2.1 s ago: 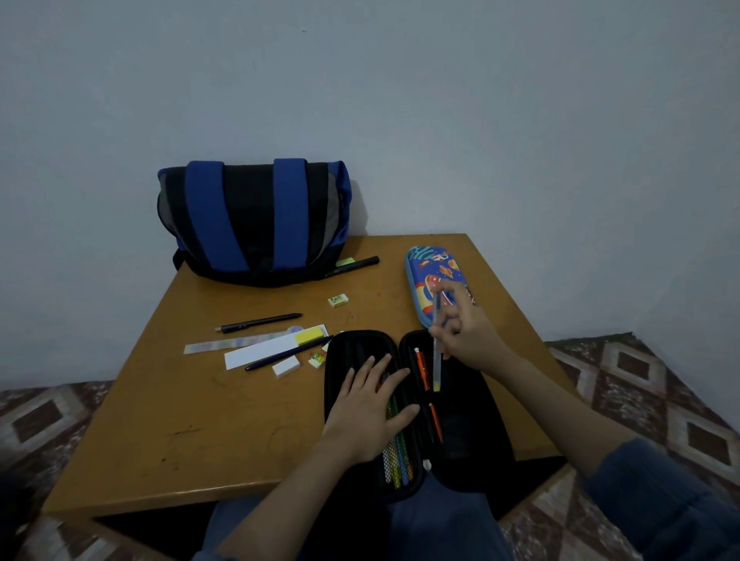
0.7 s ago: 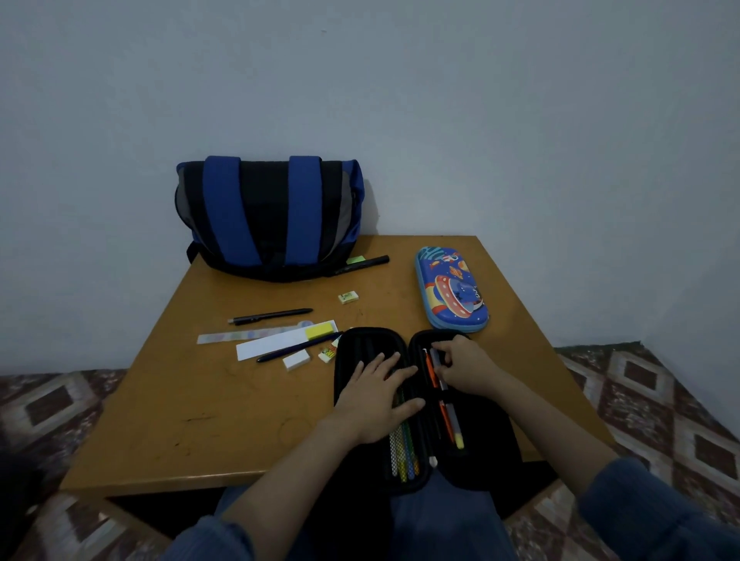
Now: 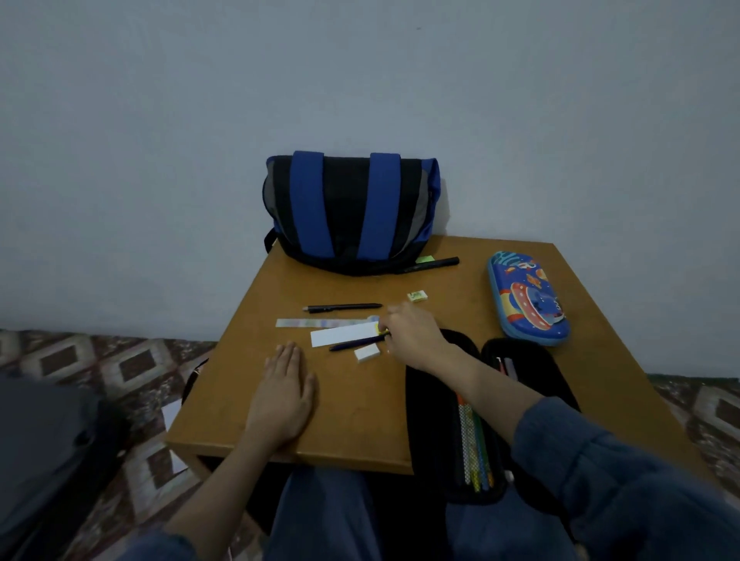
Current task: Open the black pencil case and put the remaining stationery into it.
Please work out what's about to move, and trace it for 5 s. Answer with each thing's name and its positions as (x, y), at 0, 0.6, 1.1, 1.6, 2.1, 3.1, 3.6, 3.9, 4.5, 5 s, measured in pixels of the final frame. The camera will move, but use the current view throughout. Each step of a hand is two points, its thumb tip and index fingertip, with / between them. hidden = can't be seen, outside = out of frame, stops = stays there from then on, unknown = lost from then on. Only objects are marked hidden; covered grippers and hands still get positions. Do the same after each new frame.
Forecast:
dark blue pen: (364, 341) (360, 339) (360, 321) (407, 293) (551, 309) (530, 385) (532, 411) stops
left hand: (313, 364)/(294, 337) (312, 363)/(294, 336) (314, 364)/(294, 337) (345, 350)/(332, 327) (496, 400)/(488, 362) (496, 408)/(492, 370) (496, 408)/(491, 369) (495, 407)/(491, 369) (335, 360)/(317, 331) (302, 360)/(284, 337)
right hand: (387, 327)/(380, 321) (382, 327)/(369, 317) (376, 322)/(369, 314) (421, 306)/(410, 295) (538, 297)/(548, 299) (524, 354)/(518, 337) (519, 376)/(510, 352) (525, 379)/(514, 359) (470, 344)/(471, 331) (369, 307)/(367, 310)

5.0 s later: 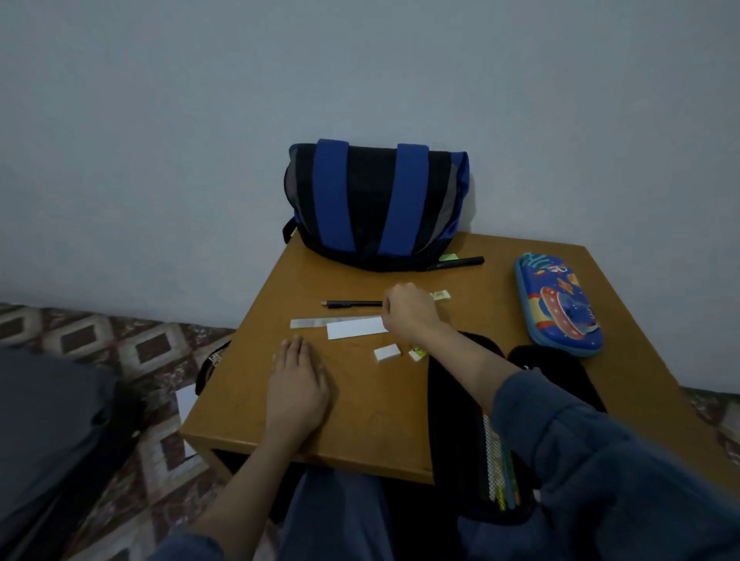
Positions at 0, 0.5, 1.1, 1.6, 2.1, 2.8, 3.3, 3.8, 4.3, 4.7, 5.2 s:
black pen with silver tip: (361, 303) (358, 308) (409, 278) (542, 316) (596, 354) (573, 373) (572, 392) (573, 422) (576, 431) (578, 434) (573, 429)
left hand: (320, 357)/(302, 332) (321, 358)/(315, 330) (326, 361)/(326, 340) (376, 335)/(372, 323) (522, 433)/(514, 382) (533, 438)/(517, 377) (529, 436)/(517, 377) (531, 437)/(517, 377) (520, 431)/(516, 379) (520, 430)/(515, 379) (385, 364)/(365, 327)
right hand: (391, 305)/(388, 308) (372, 306)/(365, 299) (399, 279)/(405, 285) (539, 301)/(551, 278) (579, 337)/(596, 296) (567, 357)/(569, 322) (559, 370)/(557, 336) (559, 392)/(549, 366) (563, 394)/(550, 374) (564, 394)/(549, 371) (523, 351)/(526, 341)

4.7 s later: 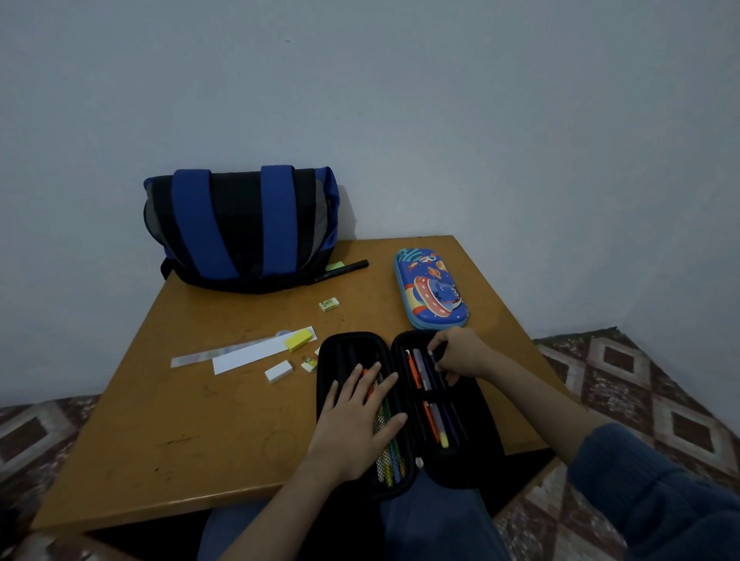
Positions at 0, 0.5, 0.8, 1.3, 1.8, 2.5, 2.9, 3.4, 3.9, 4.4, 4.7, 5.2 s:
black pen with silver tip: (450, 398) (434, 398) stops
translucent patterned ruler: (231, 348) (231, 348) (231, 348) (231, 348) (231, 348) (249, 330) (265, 308) (304, 292) (355, 314) (375, 340) (379, 340) (379, 350)
left hand: (401, 409)/(394, 364) (272, 383)/(249, 351) (212, 397)/(190, 374) (210, 394)/(189, 371) (212, 393)/(191, 369) (212, 393)/(191, 369) (211, 395)/(191, 372) (211, 396)/(191, 375) (301, 380)/(298, 379) (356, 416)/(332, 410) (354, 413)/(336, 415) (333, 407)/(333, 419)
right hand: (441, 366)/(429, 350) (400, 337)/(403, 328) (330, 330)/(326, 329) (269, 343)/(268, 329) (273, 338)/(274, 333) (292, 320)/(285, 321) (295, 292)/(291, 294) (347, 269)/(346, 268) (386, 279)/(382, 259) (399, 300)/(395, 279) (403, 299)/(399, 280) (399, 307)/(398, 290)

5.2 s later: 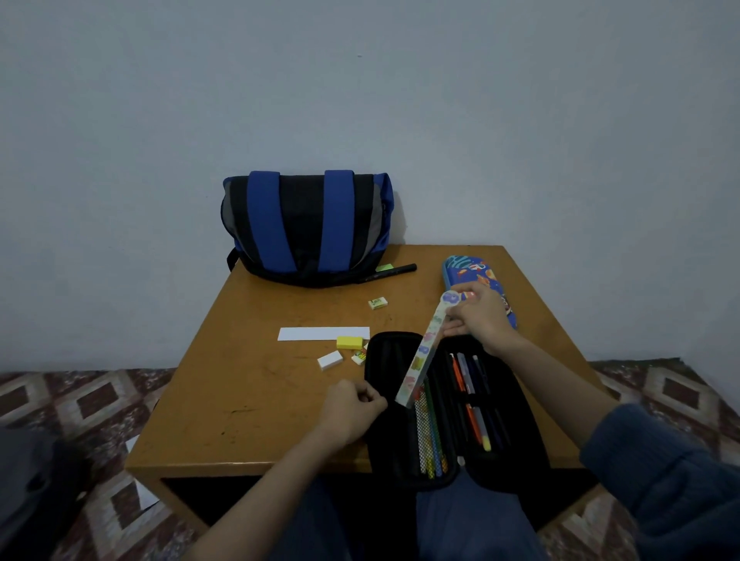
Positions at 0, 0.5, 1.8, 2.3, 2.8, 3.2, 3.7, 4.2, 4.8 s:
translucent patterned ruler: (428, 348) (404, 364) (380, 412) stops
white and red ruler: (324, 333) (324, 333) (324, 333) (324, 333) (321, 333) (321, 328) (340, 315) (406, 338) (412, 370)
left hand: (380, 398)/(381, 408) (382, 395)/(383, 406) (352, 381)/(358, 389) (301, 377)/(273, 350) (300, 374)/(272, 347) (300, 374)/(271, 347) (300, 375)/(272, 348) (302, 376)/(281, 359) (391, 407)/(381, 410)
right hand: (449, 310)/(448, 293) (422, 325)/(422, 307) (383, 380)/(404, 373) (374, 328)/(369, 337) (335, 330)/(329, 326) (333, 321)/(328, 318) (343, 300)/(331, 295) (407, 328)/(416, 318) (425, 356)/(424, 361)

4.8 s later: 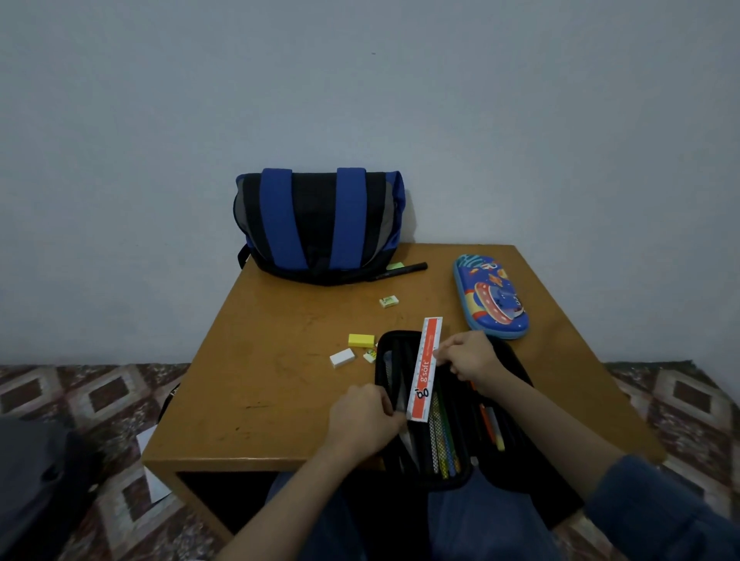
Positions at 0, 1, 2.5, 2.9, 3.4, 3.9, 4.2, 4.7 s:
white and red ruler: (424, 369) (403, 415) (391, 388) stops
thick black marker: (400, 271) (400, 271) (400, 271) (398, 272) (391, 290) (395, 279) (409, 270) (441, 311)
green eraser: (395, 266) (395, 266) (395, 266) (395, 266) (391, 283) (390, 289) stops
left hand: (404, 406)/(394, 409) (392, 405)/(393, 415) (316, 331)/(312, 313) (316, 332)/(313, 313) (316, 332)/(314, 314) (331, 332)/(334, 329) (383, 351)/(380, 360) (409, 388)/(389, 400)
right hand: (438, 355)/(437, 360) (395, 357)/(403, 366) (412, 274)/(407, 269) (402, 277)/(399, 263) (403, 288)/(394, 278) (406, 283)/(404, 277) (419, 270)/(416, 280) (447, 279)/(451, 275)

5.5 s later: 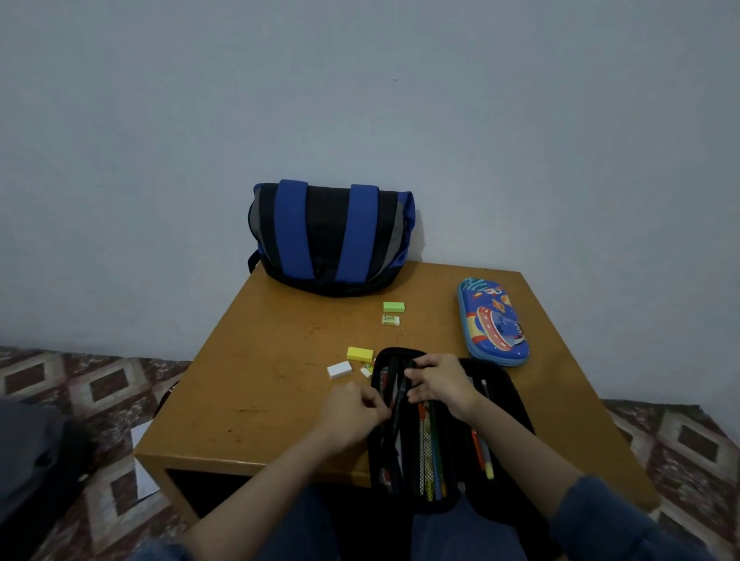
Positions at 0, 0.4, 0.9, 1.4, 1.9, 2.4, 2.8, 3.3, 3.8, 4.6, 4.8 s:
thick black marker: (399, 400) (393, 412) (385, 427) (385, 427) (385, 427) (385, 427) (385, 427) (385, 427) hidden hidden hidden
long eraser in colorful printed sleeve: (369, 369) (369, 369) (369, 369) (369, 369) (371, 373) (375, 363) (381, 332) (412, 351) (417, 378) (394, 413) (399, 424)
left hand: (385, 404)/(388, 412) (387, 403)/(387, 413) (343, 382)/(351, 392) (317, 385)/(307, 356) (316, 382)/(307, 353) (316, 382)/(307, 353) (316, 383)/(307, 354) (318, 384)/(308, 358) (410, 417)/(386, 425) (383, 418)/(378, 426) (385, 418)/(381, 428)
right hand: (404, 374)/(410, 366) (401, 396)/(398, 399) (387, 394)/(387, 361) (361, 360)/(361, 355) (353, 368)/(387, 344) (358, 362)/(383, 329) (362, 344)/(382, 305) (390, 367)/(402, 322) (397, 398)/(405, 349) (391, 430)/(390, 375) (392, 418)/(393, 389)

